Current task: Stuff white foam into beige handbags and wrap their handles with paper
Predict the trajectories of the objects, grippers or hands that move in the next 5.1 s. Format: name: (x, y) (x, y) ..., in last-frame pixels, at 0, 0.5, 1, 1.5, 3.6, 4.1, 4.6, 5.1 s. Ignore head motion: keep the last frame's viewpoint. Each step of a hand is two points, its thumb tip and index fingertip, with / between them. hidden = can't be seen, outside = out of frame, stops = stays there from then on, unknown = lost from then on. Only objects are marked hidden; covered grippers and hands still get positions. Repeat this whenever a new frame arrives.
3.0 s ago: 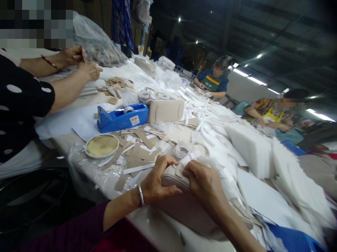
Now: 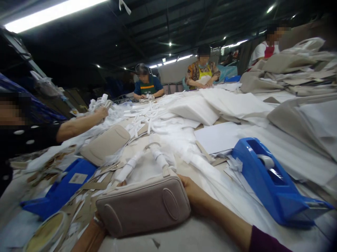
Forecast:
beige handbag: (143, 200) (141, 206) (131, 216) (148, 201) hidden hidden (160, 188) (149, 220)
white wrapping paper strip: hidden hidden hidden hidden hidden hidden (146, 124) (217, 180)
right hand: (170, 192)/(165, 189) (172, 181)/(170, 171) unknown

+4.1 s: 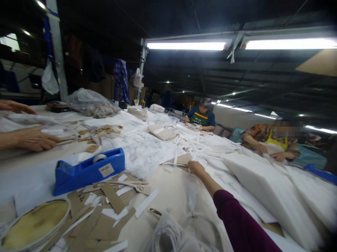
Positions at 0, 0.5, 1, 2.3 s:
right hand: (190, 165)/(188, 165) (215, 181)/(212, 174) unknown

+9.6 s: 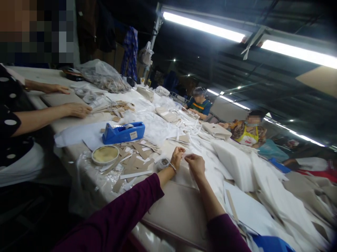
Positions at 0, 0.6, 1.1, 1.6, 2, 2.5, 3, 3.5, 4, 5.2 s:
white wrapping paper strip: (185, 165) (181, 184) (174, 210) (178, 208) (174, 232) outside outside (171, 245) (177, 218) (186, 200)
left hand: (182, 154)/(184, 152) (187, 169)/(189, 171) (188, 172)/(192, 173) (189, 173)/(201, 173) (176, 213)/(187, 216) (177, 226)/(187, 222) (175, 227)/(185, 218) (175, 226)/(184, 214) (168, 220)/(177, 220) (172, 222)/(186, 215)
right hand: (187, 158)/(187, 160) (188, 194)/(180, 194) (181, 214)/(175, 214) (178, 235)/(172, 221) outside/(174, 242) outside outside outside (184, 194)/(183, 198) outside

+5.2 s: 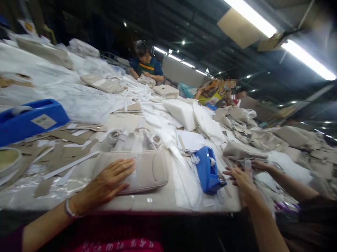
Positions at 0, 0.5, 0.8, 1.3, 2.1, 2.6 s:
white wrapping paper strip: (135, 160) (137, 160) (137, 165) (132, 168) (130, 172) (128, 163)
piece of clear tape: hidden hidden (226, 196) (187, 179) (131, 154) hidden
left hand: (125, 182)/(137, 170) (127, 182)/(139, 170) (127, 182)/(139, 170) (126, 190)/(134, 173) stops
right hand: (228, 165)/(227, 167) (227, 174)/(229, 172) (227, 197)/(226, 196) unknown

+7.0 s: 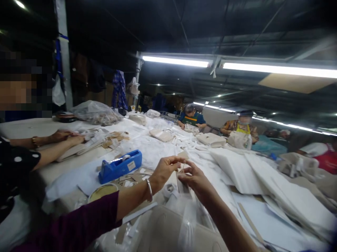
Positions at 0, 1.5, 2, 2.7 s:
small beige strap tag: (180, 175) (204, 195) (205, 192) (207, 189)
left hand: (184, 165)/(186, 162) (202, 198)/(203, 196) (203, 193)/(206, 195) (203, 186)/(204, 188)
right hand: (177, 174)/(181, 161) (208, 201)/(206, 203) (211, 199)/(208, 198) (213, 188)/(211, 189)

